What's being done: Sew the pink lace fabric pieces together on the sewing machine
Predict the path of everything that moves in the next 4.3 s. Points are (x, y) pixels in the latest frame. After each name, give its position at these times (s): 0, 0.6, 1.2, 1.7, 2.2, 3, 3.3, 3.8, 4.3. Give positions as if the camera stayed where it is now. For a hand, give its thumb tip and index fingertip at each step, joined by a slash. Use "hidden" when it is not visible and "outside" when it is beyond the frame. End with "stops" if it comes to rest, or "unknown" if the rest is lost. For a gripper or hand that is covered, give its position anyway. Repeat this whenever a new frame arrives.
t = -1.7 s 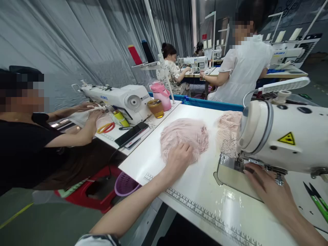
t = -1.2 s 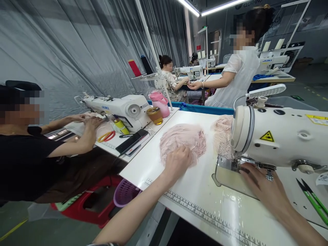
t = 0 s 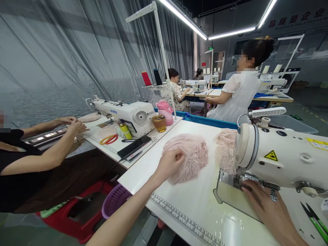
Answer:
pink lace fabric piece: (185, 156) (184, 157) (182, 157) (159, 148) (179, 180) (228, 212) (229, 204) stops
left hand: (183, 157)/(183, 162) (177, 151)/(178, 155) (174, 152)/(175, 155) (144, 134)/(146, 138) (181, 150)/(181, 155) (234, 207)/(240, 187) (232, 201)/(239, 184) (232, 200)/(239, 184) (232, 198)/(240, 183)
right hand: (245, 194)/(244, 184) (248, 194)/(243, 184) (246, 195)/(245, 186) (246, 195)/(245, 184) (246, 192)/(245, 183) (253, 194)/(240, 183) (248, 191)/(239, 180) stops

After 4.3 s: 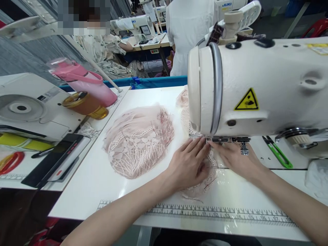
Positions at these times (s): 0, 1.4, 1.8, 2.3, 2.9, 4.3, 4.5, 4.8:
pink lace fabric piece: (201, 174) (197, 155) (195, 152) (196, 151) (196, 149) (192, 142) stops
left hand: (205, 165)/(210, 145) (203, 164)/(201, 171) (201, 170)/(205, 164) (204, 173)/(207, 162) (212, 171)/(210, 154) (196, 159)/(203, 147) (201, 161)/(206, 147) (204, 161)/(208, 147)
right hand: (219, 151)/(210, 142) (220, 167)/(210, 166) (219, 166)/(209, 165) (217, 162)/(210, 163) (218, 158)/(212, 157) (217, 157)/(204, 154) (220, 156)/(207, 151) (218, 153)/(209, 148)

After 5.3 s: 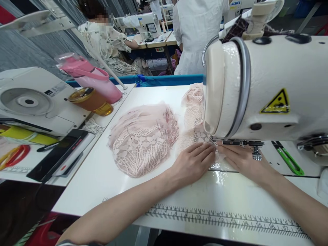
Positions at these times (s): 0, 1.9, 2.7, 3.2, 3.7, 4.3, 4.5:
left hand: (211, 162)/(216, 154) (209, 161)/(213, 148) (211, 158)/(215, 151) (204, 157)/(209, 155) (207, 158)/(215, 149) (207, 159)/(212, 147) (208, 159)/(212, 146)
right hand: (228, 154)/(216, 147) (224, 154)/(216, 156) (224, 152)/(217, 148) (223, 155)/(215, 153) (220, 158)/(212, 160) (219, 159)/(211, 160) (222, 157)/(213, 158)

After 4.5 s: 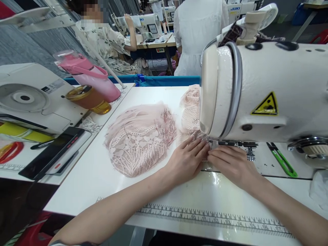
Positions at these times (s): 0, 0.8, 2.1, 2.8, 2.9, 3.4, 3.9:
right hand: (218, 158)/(210, 159) (224, 153)/(214, 153) (214, 162)/(210, 149) (214, 161)/(210, 149) (214, 161)/(211, 148) (216, 159)/(212, 147) (222, 153)/(218, 146)

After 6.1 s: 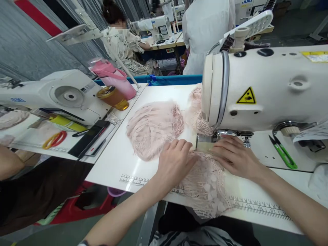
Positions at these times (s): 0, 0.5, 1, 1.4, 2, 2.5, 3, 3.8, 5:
pink lace fabric piece: (206, 183) (209, 178) (197, 165) (199, 158) (201, 153) (200, 153) (201, 151) (201, 144) (203, 141)
left hand: (198, 157)/(192, 152) (208, 146)/(208, 141) (205, 138)/(207, 137) (214, 154)/(217, 143) (212, 148)/(215, 139) (212, 148)/(215, 140) (212, 148)/(215, 139) (206, 154)/(206, 147) (206, 149)/(207, 148)
right hand: (217, 157)/(211, 151) (222, 147)/(218, 145) (219, 150)/(215, 149) (221, 147)/(218, 143) (225, 149)/(211, 142) (226, 149)/(213, 142) (222, 146)/(217, 141) (221, 151)/(215, 152) (219, 152)/(213, 149)

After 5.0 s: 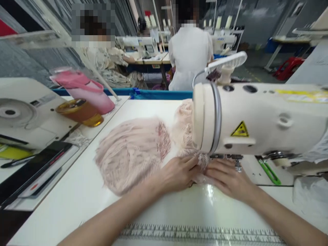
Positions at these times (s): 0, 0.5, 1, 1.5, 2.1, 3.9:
pink lace fabric piece: (192, 163) (188, 161) (187, 159) (186, 157) (186, 157) (185, 154)
left hand: (197, 174)/(197, 173) (197, 173)/(204, 164) (193, 174)/(204, 164) (192, 169)/(202, 162) (194, 171)/(200, 159) (195, 170)/(197, 166)

